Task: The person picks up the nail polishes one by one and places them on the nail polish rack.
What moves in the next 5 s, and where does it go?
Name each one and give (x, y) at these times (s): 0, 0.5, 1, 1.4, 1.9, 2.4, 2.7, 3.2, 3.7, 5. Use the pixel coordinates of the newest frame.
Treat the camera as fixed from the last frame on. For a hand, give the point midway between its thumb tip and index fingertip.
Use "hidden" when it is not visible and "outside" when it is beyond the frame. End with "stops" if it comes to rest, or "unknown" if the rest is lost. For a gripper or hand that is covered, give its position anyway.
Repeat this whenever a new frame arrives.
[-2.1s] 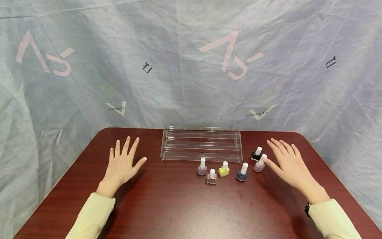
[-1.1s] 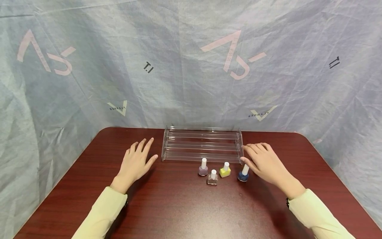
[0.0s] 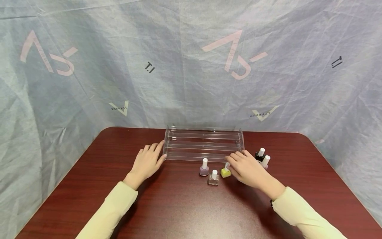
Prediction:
yellow nail polish bottle: (226, 171) (226, 171) (226, 172) (225, 171) (226, 172) (225, 169) (225, 165) (224, 159) (220, 151) (203, 137)
right hand: (228, 163) (227, 166) (227, 167) (228, 167) (228, 167) (228, 164) (226, 160) (225, 155) (221, 146) (203, 132)

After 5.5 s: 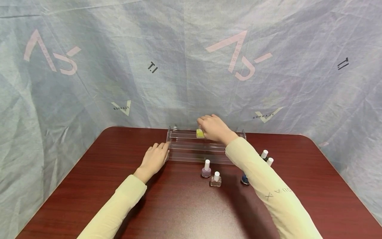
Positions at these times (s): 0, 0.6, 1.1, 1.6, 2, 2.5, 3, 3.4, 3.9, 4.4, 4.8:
yellow nail polish bottle: (200, 133) (192, 129) stops
right hand: (201, 127) (193, 123) (189, 124) (189, 125) (189, 127) (188, 126) (189, 125) (189, 124) (191, 123) (195, 128) (198, 134)

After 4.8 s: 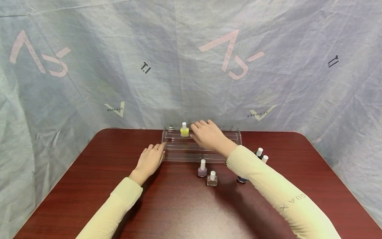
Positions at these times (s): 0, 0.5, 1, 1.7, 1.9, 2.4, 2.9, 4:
right hand: (192, 134) (197, 143) (200, 151) (200, 161) (199, 163) (201, 164) (201, 165) (204, 158)

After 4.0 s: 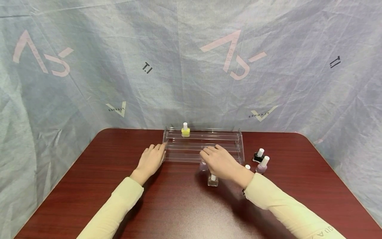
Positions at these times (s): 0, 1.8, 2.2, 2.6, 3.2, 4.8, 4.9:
mauve purple nail polish bottle: (204, 165) (215, 139) (217, 133) (217, 130) (215, 128) (213, 131) (213, 131)
right hand: (205, 158) (218, 133) (220, 127) (220, 124) (217, 122) (213, 125) (213, 124)

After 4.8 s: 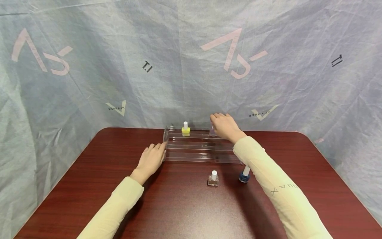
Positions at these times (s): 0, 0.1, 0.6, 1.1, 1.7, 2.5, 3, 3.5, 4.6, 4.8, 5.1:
right hand: (214, 124) (213, 124) (213, 123) (213, 122) (214, 120) (216, 133) (214, 144) (212, 156) (211, 175) stops

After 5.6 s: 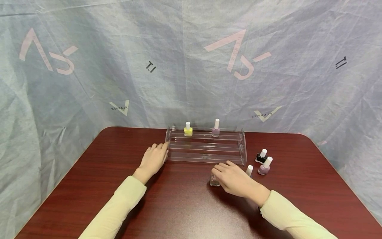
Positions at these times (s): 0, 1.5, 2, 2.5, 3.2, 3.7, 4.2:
clear square nail polish bottle: (215, 181) (207, 171) (203, 167) (198, 159) (194, 146) (193, 141) (190, 139)
right hand: (215, 178) (209, 168) (203, 162) (198, 155) (194, 143) (194, 138) (190, 136)

